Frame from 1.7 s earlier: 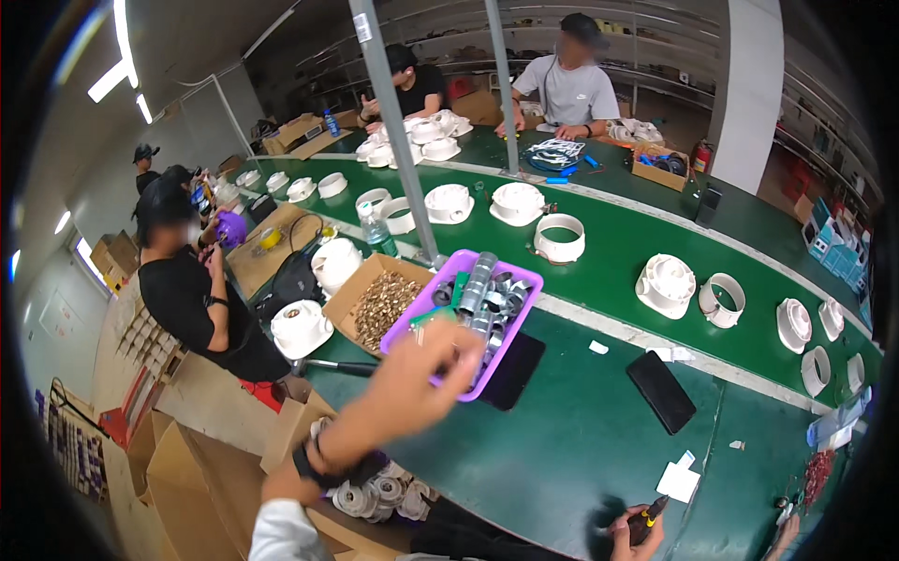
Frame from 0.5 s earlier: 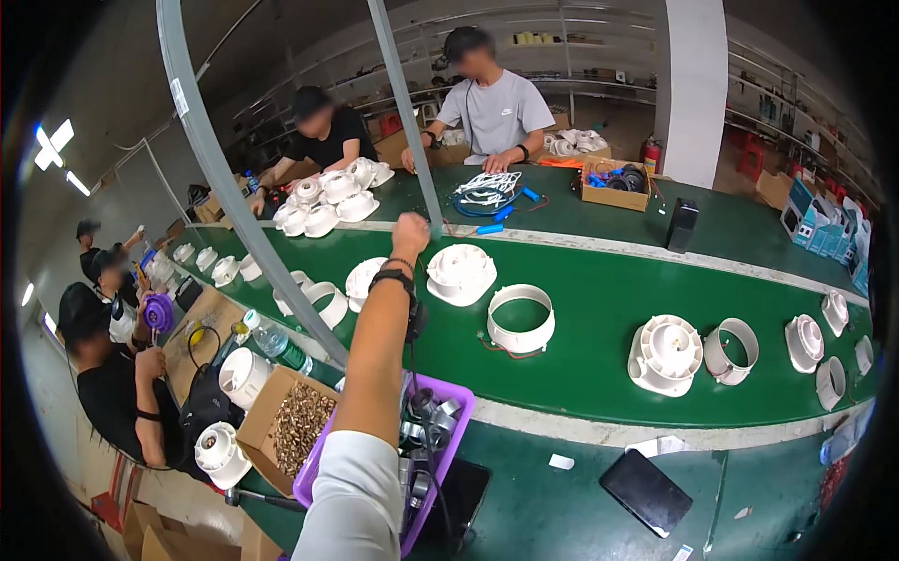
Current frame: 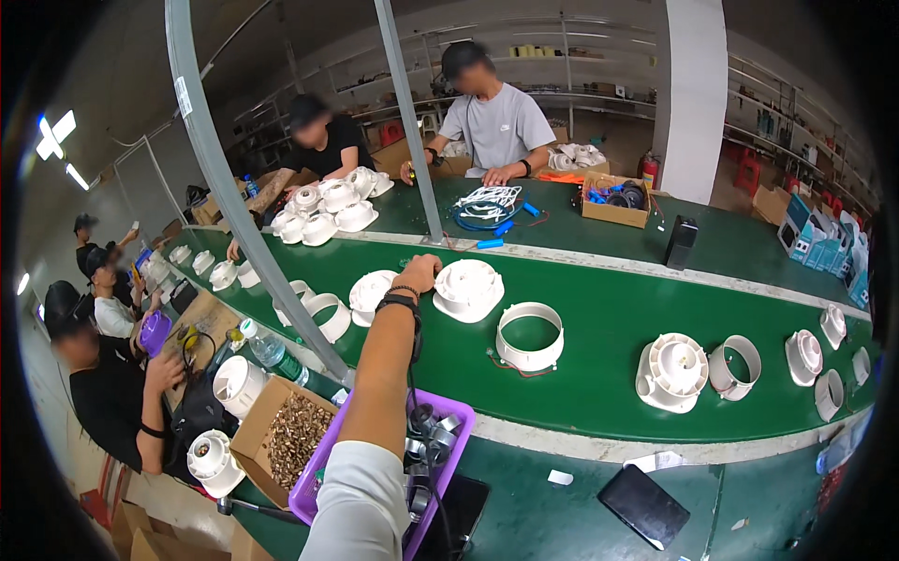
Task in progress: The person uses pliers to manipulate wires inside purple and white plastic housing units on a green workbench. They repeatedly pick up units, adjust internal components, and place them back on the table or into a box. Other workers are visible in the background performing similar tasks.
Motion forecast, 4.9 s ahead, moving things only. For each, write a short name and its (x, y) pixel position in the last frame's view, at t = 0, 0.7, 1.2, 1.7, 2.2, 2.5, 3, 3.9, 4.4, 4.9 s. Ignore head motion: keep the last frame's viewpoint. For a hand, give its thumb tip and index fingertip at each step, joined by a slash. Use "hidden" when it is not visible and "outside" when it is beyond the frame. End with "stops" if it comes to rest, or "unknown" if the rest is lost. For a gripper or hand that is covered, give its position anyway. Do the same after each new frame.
small green wired component: hidden (434, 260) (699, 531) hidden hidden hidden hidden hidden hidden hidden
purple plastic housing: (155, 334) (155, 334) (155, 334) (155, 334) (155, 334) (317, 488) (503, 513) (536, 509) (542, 510) (560, 473)
round metal coupler with wires: hidden hidden hidden hidden (276, 537) (293, 539) outside outside outside outside
left hand: (431, 277)/(438, 274) (433, 227)/(434, 230) (766, 441)/(756, 440) (773, 544)/(787, 525) (261, 554)/(252, 542) (264, 552)/(260, 535) outside outside outside outside/(617, 553)

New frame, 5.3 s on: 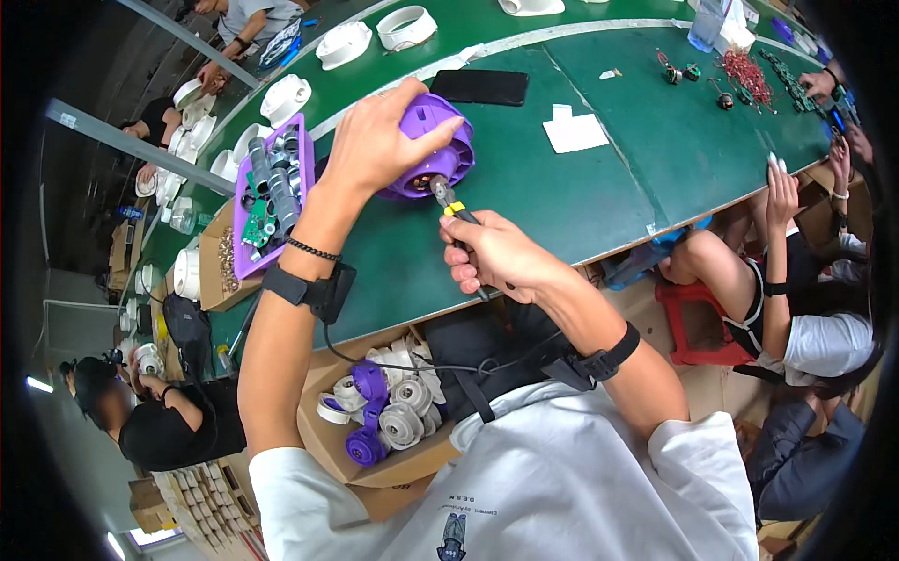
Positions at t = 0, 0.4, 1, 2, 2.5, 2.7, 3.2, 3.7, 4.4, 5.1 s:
yellow and black pliers: (452, 209) (468, 200) (462, 204) (481, 173) (481, 176) (483, 167) (489, 206) (690, 148) (717, 139) (659, 162)
purple plastic housing: (428, 144) (443, 146) (444, 148) (447, 125) (448, 128) (455, 120) (444, 111) (409, 125) (408, 118) (416, 38)
round metal coupler with wires: (426, 182) (439, 181) (438, 178) (452, 158) (455, 157) (463, 153) (455, 185) (672, 108) (706, 90) (706, 90)
left hand: (459, 129)/(425, 101) (486, 136)/(450, 99) (491, 139)/(458, 97) (475, 122)/(447, 76) (469, 119)/(436, 76) (480, 109)/(445, 70) (466, 93)/(425, 68) (420, 112)/(384, 83) (413, 122)/(374, 95) (386, 40)/(397, 49)
right hand: (443, 222)/(454, 246) (466, 212)/(485, 228) (454, 218)/(461, 239) (481, 192)/(495, 201) (491, 201)/(500, 197) (480, 195)/(483, 205) (481, 243)/(493, 255) (687, 162)/(690, 171) (713, 164)/(730, 140) (659, 186)/(672, 152)

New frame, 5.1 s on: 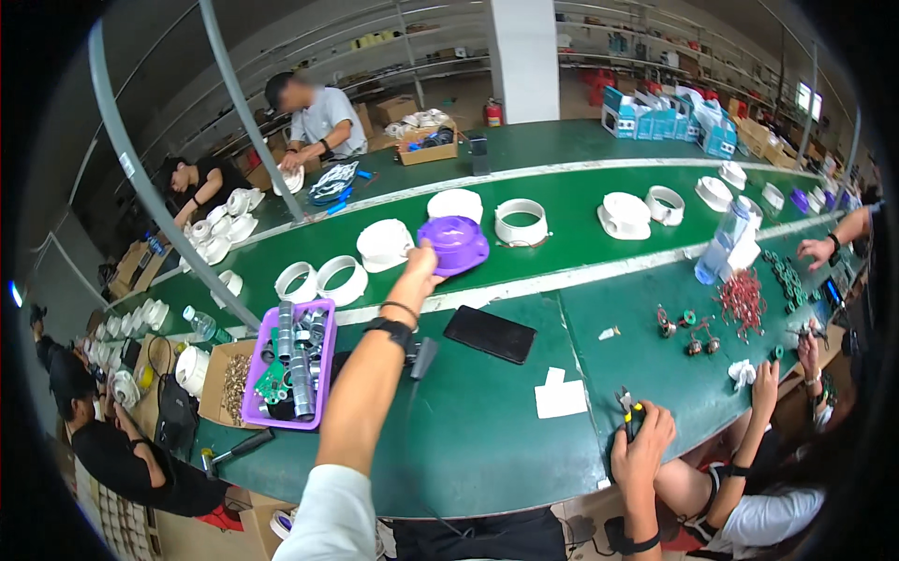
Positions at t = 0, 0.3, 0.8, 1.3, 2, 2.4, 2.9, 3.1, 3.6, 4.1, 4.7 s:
yellow and black pliers: (631, 414) (635, 414) (663, 420) (615, 422) (588, 419) (589, 416) (591, 433) (591, 434) (573, 446) (578, 435) (584, 435)
purple plastic housing: (452, 244) (455, 249) (474, 248) stops
white plastic ring: (341, 279) (341, 279) (341, 279) (341, 279) (341, 279) (341, 279) (341, 279) (341, 279) (341, 279) (378, 270) (435, 259)
left hand: (426, 238)/(433, 244) (455, 269)/(437, 253) (361, 455)/(372, 450) (281, 508)/(287, 504) (330, 460)/(328, 459) (335, 463)/(333, 462) (336, 470)/(335, 469) (337, 468)/(336, 468) (356, 467)/(355, 458) (411, 287)/(391, 258) (412, 288)/(405, 273)
right hand: (625, 434)/(646, 405) (629, 435)/(648, 405) (654, 416)/(666, 404) (583, 431)/(590, 424) (560, 431)/(563, 429) (558, 435)/(566, 426) (560, 452)/(568, 438) (555, 452)/(570, 436) (541, 470)/(557, 446) (543, 458)/(564, 433) (547, 458)/(562, 437)

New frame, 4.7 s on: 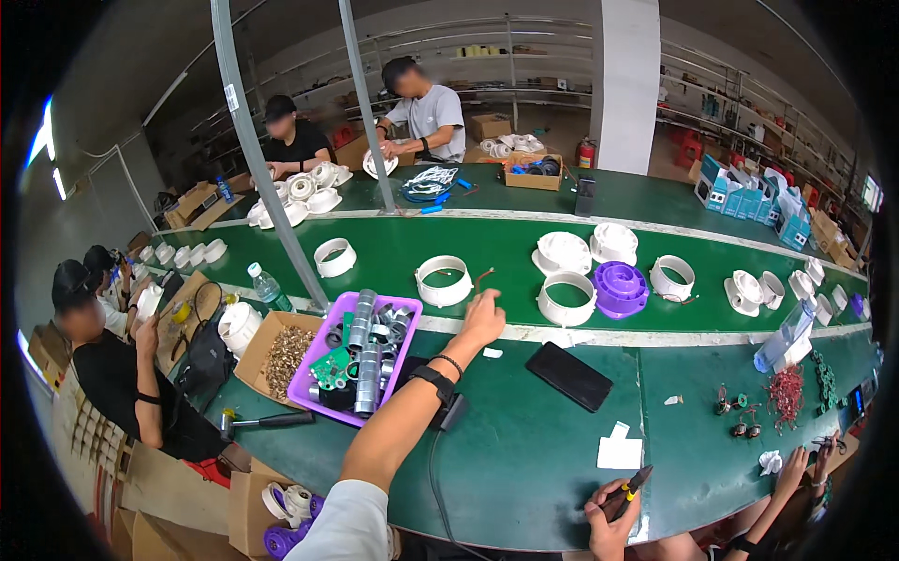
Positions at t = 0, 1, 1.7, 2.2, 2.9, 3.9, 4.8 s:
yellow and black pliers: (627, 491) (628, 491) (622, 490) (622, 490) (627, 484) (571, 508) (530, 491)
white plastic ring: (444, 279) (506, 282) (517, 279) (534, 275) (599, 325) stops
white plastic housing: (148, 302) (148, 302) (148, 302) (148, 302) (148, 302) (314, 449) (510, 418)
round metal coupler with wires: hidden (282, 453) (282, 453) (282, 453) (282, 453) (294, 448) (512, 456)
left hand: (494, 310)/(491, 293) (502, 289)/(478, 292) (503, 288)/(490, 288) (509, 284)/(496, 280) (507, 258)/(478, 246) (272, 460)/(281, 460) (529, 426)/(515, 389)
right hand: (586, 506)/(607, 489) (589, 505)/(610, 488) (584, 505)/(606, 487) (581, 505)/(603, 486) (589, 501)/(610, 482) (544, 526)/(547, 511) (525, 521)/(504, 512)

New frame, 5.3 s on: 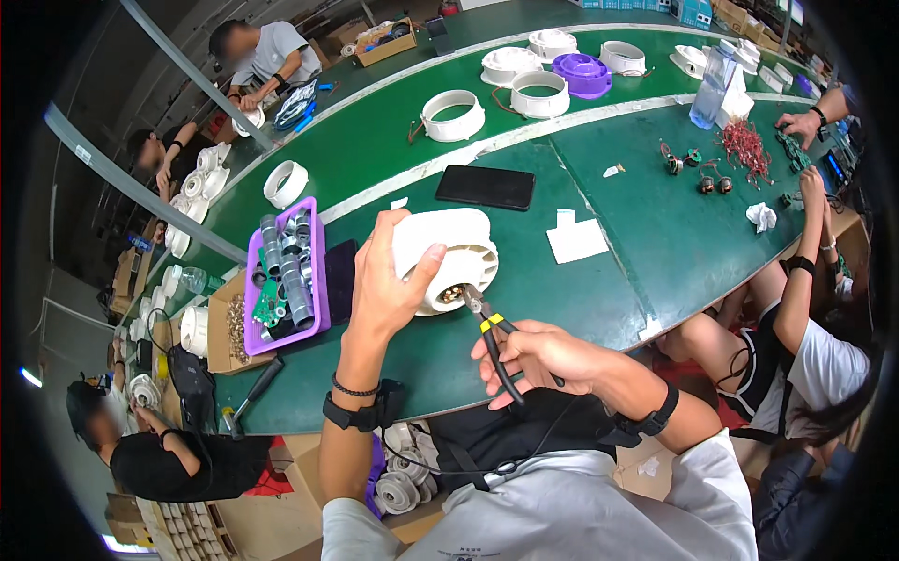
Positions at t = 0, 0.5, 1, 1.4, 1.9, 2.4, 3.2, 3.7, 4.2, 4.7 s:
yellow and black pliers: (490, 321) (490, 318) (484, 303) (507, 298) (690, 240) (724, 216) (621, 271) (614, 278) (572, 253) (622, 270)
white plastic housing: (445, 259) (455, 260) (468, 237) (475, 204) (448, 225) (454, 216) (396, 128) stops
round metal coupler with wires: (451, 293) (459, 284) (467, 275) (489, 269) (677, 199) (687, 199) (703, 198) stops
small grey metal ring: hidden hidden hidden hidden hidden hidden hidden hidden (673, 237) (586, 234)
white paper card: (577, 241) (577, 241) (577, 241) (577, 241) (577, 241) (577, 241) (577, 241) (577, 241) (571, 224) (561, 190)
left hand: (444, 249)/(414, 225) (479, 266)/(446, 219) (495, 239)/(461, 192) (512, 203)/(474, 157) (472, 218)/(435, 183) (476, 221)/(436, 187) (403, 172)/(401, 169) (448, 326)/(450, 298) (406, 352)/(406, 333) (403, 352)/(404, 338)
right hand: (500, 354)/(478, 356) (494, 335)/(509, 339) (472, 318)/(475, 333) (493, 310)/(494, 328) (685, 255)/(689, 260) (721, 240)/(739, 219) (618, 298)/(635, 258) (609, 296)/(623, 255) (592, 265)/(597, 247) (615, 283)/(633, 265)

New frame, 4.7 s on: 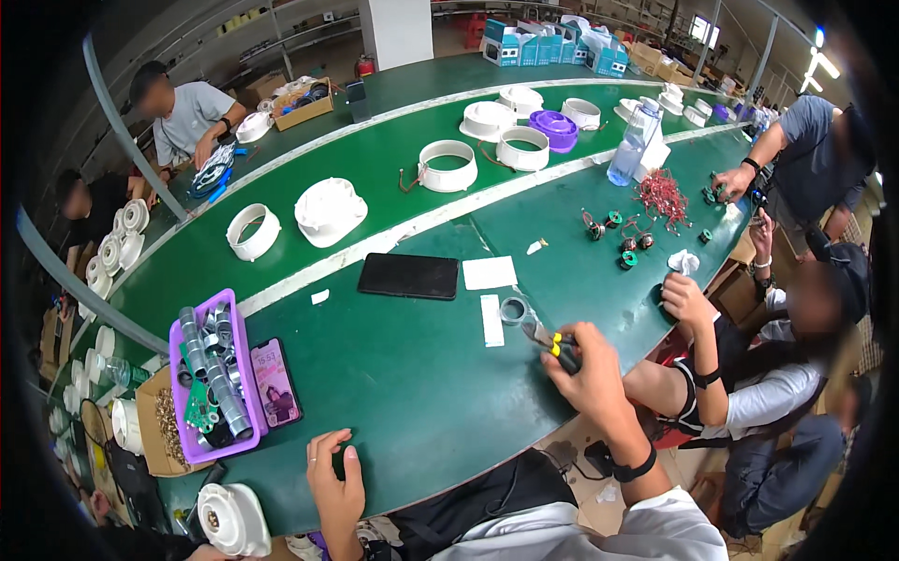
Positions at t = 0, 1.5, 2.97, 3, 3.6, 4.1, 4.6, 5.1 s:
yellow and black pliers: (555, 344) (322, 330) (438, 471) (441, 467) (437, 437) (430, 428) (424, 424) (423, 420)
white plastic housing: (232, 520) (232, 520) (341, 420) (348, 410) (395, 381) (398, 373) (388, 359) (395, 364)
left hand: (349, 451)/(347, 437) (235, 532)/(211, 522) (295, 423)/(283, 388) (307, 408)/(299, 373) (374, 381)/(359, 337) (403, 355)/(372, 345) (392, 328)/(358, 329) (404, 339)/(367, 335)
right hand: (549, 357)/(565, 338) (317, 371)/(321, 353) (453, 494)/(435, 493) (452, 492)/(435, 491) (457, 465)/(430, 467) (432, 442)/(424, 456) (432, 444)/(410, 456) (424, 429)/(418, 448)

